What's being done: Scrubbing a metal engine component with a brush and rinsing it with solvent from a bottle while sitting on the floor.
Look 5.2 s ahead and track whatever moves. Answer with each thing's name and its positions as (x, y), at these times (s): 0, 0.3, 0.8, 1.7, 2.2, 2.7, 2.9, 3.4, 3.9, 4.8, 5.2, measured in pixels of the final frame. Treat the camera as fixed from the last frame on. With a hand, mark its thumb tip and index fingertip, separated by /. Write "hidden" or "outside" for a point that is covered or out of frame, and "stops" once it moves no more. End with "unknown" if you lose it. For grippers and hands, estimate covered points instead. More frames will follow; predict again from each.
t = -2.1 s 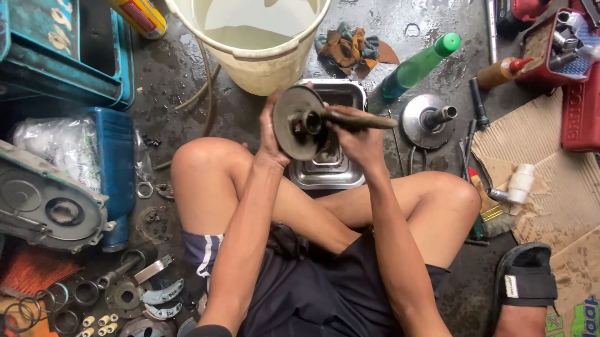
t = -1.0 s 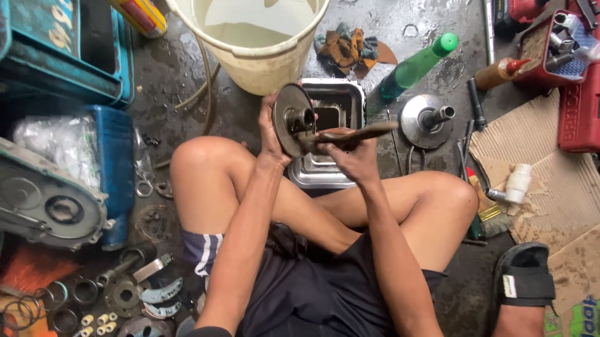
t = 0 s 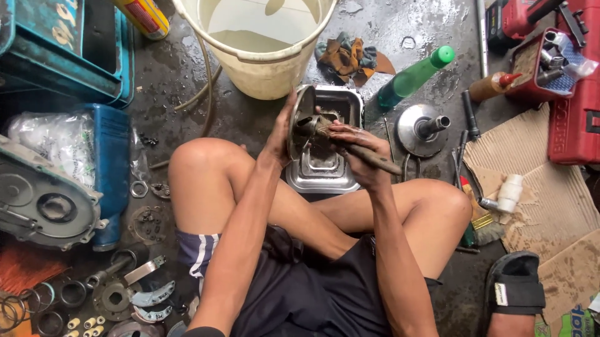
dark metal pulley disc with hub: (302, 123) (308, 120) (310, 122) (305, 122) (320, 118) (301, 122) (305, 123) (298, 123) (311, 125) (290, 121) (289, 122)
wooden-handled cleaning brush: (354, 147) (355, 146) (357, 144) (339, 131) (385, 107) (363, 115) (345, 131) (373, 123) (367, 136) (337, 149) (342, 153)
left hand: (290, 88)/(317, 94) (303, 92)/(314, 87) (309, 95)/(307, 84) (315, 120)/(310, 77) (337, 137)/(323, 86) (302, 93)/(306, 87) (298, 88)/(310, 92) (284, 90)/(303, 102) (291, 88)/(307, 101) (265, 91)/(299, 106) (264, 90)/(299, 100)
right hand: (326, 145)/(330, 139) (328, 139)/(332, 133) (328, 139)/(335, 131) (332, 139)/(335, 131) (343, 118)/(349, 123) (331, 118)/(340, 105) (319, 127)/(327, 116) (346, 121)/(346, 125) (326, 128)/(335, 115) (323, 144)/(323, 136) (323, 146)/(321, 141)

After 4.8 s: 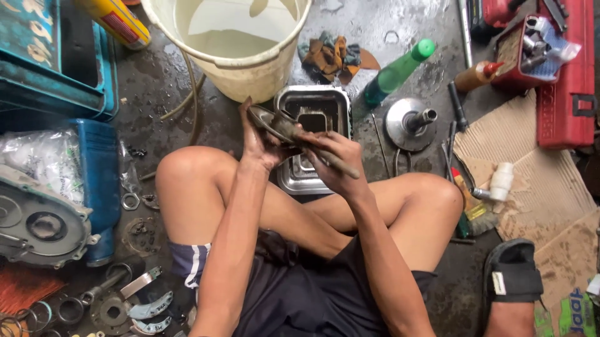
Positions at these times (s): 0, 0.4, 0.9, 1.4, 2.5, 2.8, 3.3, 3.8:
dark metal pulley disc with hub: (275, 126) (273, 128) (281, 125) (276, 127) (284, 127) (285, 130) (288, 129) (293, 135)
wooden-handled cleaning brush: (321, 153) (325, 156) (345, 133) (347, 152) (353, 145) (332, 153) (333, 154) (342, 153)
left hand: (246, 98)/(283, 110) (245, 98)/(282, 104) (246, 93)/(288, 97) (247, 102)/(282, 94) (260, 96)/(292, 102) (270, 102)/(295, 106) (276, 96)/(292, 88) (269, 101)/(299, 103)
right hand: (307, 148)/(305, 140) (306, 150)/(303, 146) (324, 138)/(325, 127) (313, 153)/(312, 145) (322, 146)/(323, 138) (309, 142)/(307, 141) (314, 137)/(309, 136) (313, 142)/(315, 137)

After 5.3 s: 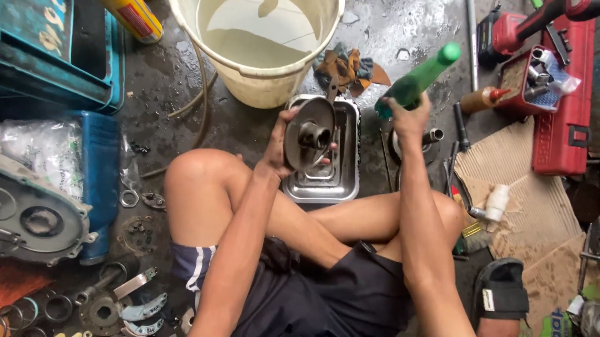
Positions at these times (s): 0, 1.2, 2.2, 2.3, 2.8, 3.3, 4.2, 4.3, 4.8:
dark metal pulley disc with hub: (310, 134) (312, 139) (309, 131) (313, 132) (311, 133) (322, 138) (320, 130) stops
green plastic solvent bottle: (412, 84) (375, 178) (376, 165) (384, 156) (384, 147) (382, 157) (394, 183) (397, 181) (402, 168)
left hand: (291, 103)/(321, 112) (292, 108)/(325, 111) (301, 99)/(325, 114) (303, 102)/(325, 117) (293, 100)/(324, 116) (304, 90)/(344, 119) (299, 107)/(323, 107) (303, 108)/(327, 107) (323, 122)/(324, 94)
right hand: (384, 101)/(403, 91) (396, 202)/(402, 168) (403, 185)/(406, 150) (404, 174)/(410, 141) (402, 166)/(401, 130) (405, 173)/(402, 133) (430, 187)/(421, 168) (429, 188)/(428, 170) (413, 188)/(419, 157)

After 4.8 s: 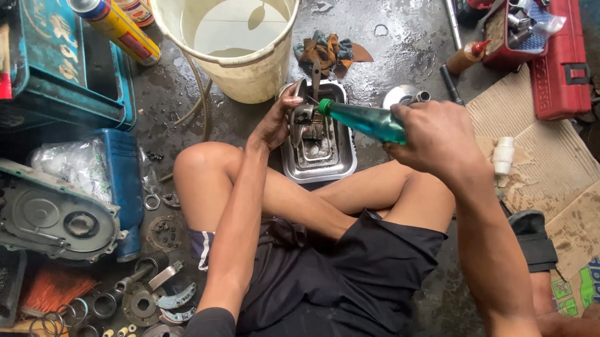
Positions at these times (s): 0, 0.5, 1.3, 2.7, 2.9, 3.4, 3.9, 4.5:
dark metal pulley disc with hub: (300, 112) (302, 112) (288, 107) (313, 114) stops
green plastic solvent bottle: (373, 122) (368, 131) (364, 130) (347, 86) (348, 87) (339, 95) (368, 100) (380, 106)
left hand: (303, 100)/(304, 78) (300, 105)/(305, 78) (261, 78)/(303, 86) (302, 98)/(286, 113) (300, 99)/(289, 109) (280, 103)/(312, 99) (283, 96)/(304, 97) (278, 98)/(310, 96)
right hand: (395, 146)/(398, 117) (396, 149)/(397, 118) (389, 153)/(390, 118) (387, 81)/(385, 69) (387, 82)/(379, 67) (375, 88)/(373, 82) (405, 88)/(407, 86) (420, 100)/(416, 90)

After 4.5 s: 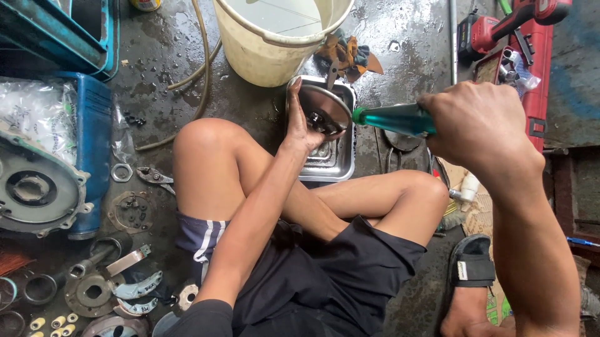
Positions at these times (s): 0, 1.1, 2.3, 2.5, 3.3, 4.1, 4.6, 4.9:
green plastic solvent bottle: (407, 120) (384, 102) (386, 148) (375, 137) (385, 155) (361, 189) (368, 186) (378, 180)
left hand: (296, 82)/(315, 87) (296, 87)/(313, 88) (297, 75)/(300, 96) (298, 76)/(300, 97) (302, 69)/(312, 92) (290, 85)/(305, 89) (288, 87)/(315, 91) (290, 81)/(329, 100)
right hand: (449, 124)/(446, 114) (423, 108)/(428, 104) (400, 174)/(404, 142) (388, 164)/(391, 132) (383, 187)/(394, 152) (372, 181)/(347, 184) (378, 172)/(349, 183) (389, 198)/(385, 181)

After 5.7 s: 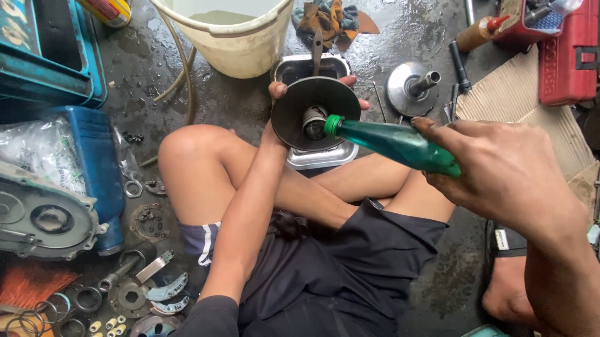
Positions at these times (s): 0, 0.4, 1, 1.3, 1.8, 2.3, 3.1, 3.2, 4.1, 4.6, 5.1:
dark metal pulley disc with hub: (315, 114) (312, 107) (304, 89) (302, 88) (305, 91) (306, 92) (303, 83) (301, 87) (299, 79) (303, 78) (304, 82)
green plastic solvent bottle: (401, 146) (400, 148) (389, 108) (390, 107) (385, 163) (373, 173) (345, 169) (353, 167) (365, 163) (357, 165) (359, 165)
left hand: (278, 88)/(352, 78) (286, 87)/(346, 66) (295, 62)/(305, 42) (288, 60)/(299, 51) (270, 66)/(302, 68) (265, 52)/(288, 76) (263, 67)/(283, 60) (261, 69)/(293, 67) (252, 60)/(288, 82) (258, 60)/(295, 80) (258, 63)/(298, 82)
right hand: (436, 178)/(425, 118) (435, 166)/(427, 111) (419, 117)/(416, 74) (421, 130)/(416, 78) (388, 171)/(385, 158) (367, 182)/(374, 163) (346, 186)/(358, 162) (353, 182)/(367, 162) (365, 170)/(364, 164) (359, 170)/(358, 169) (365, 166)/(359, 172)

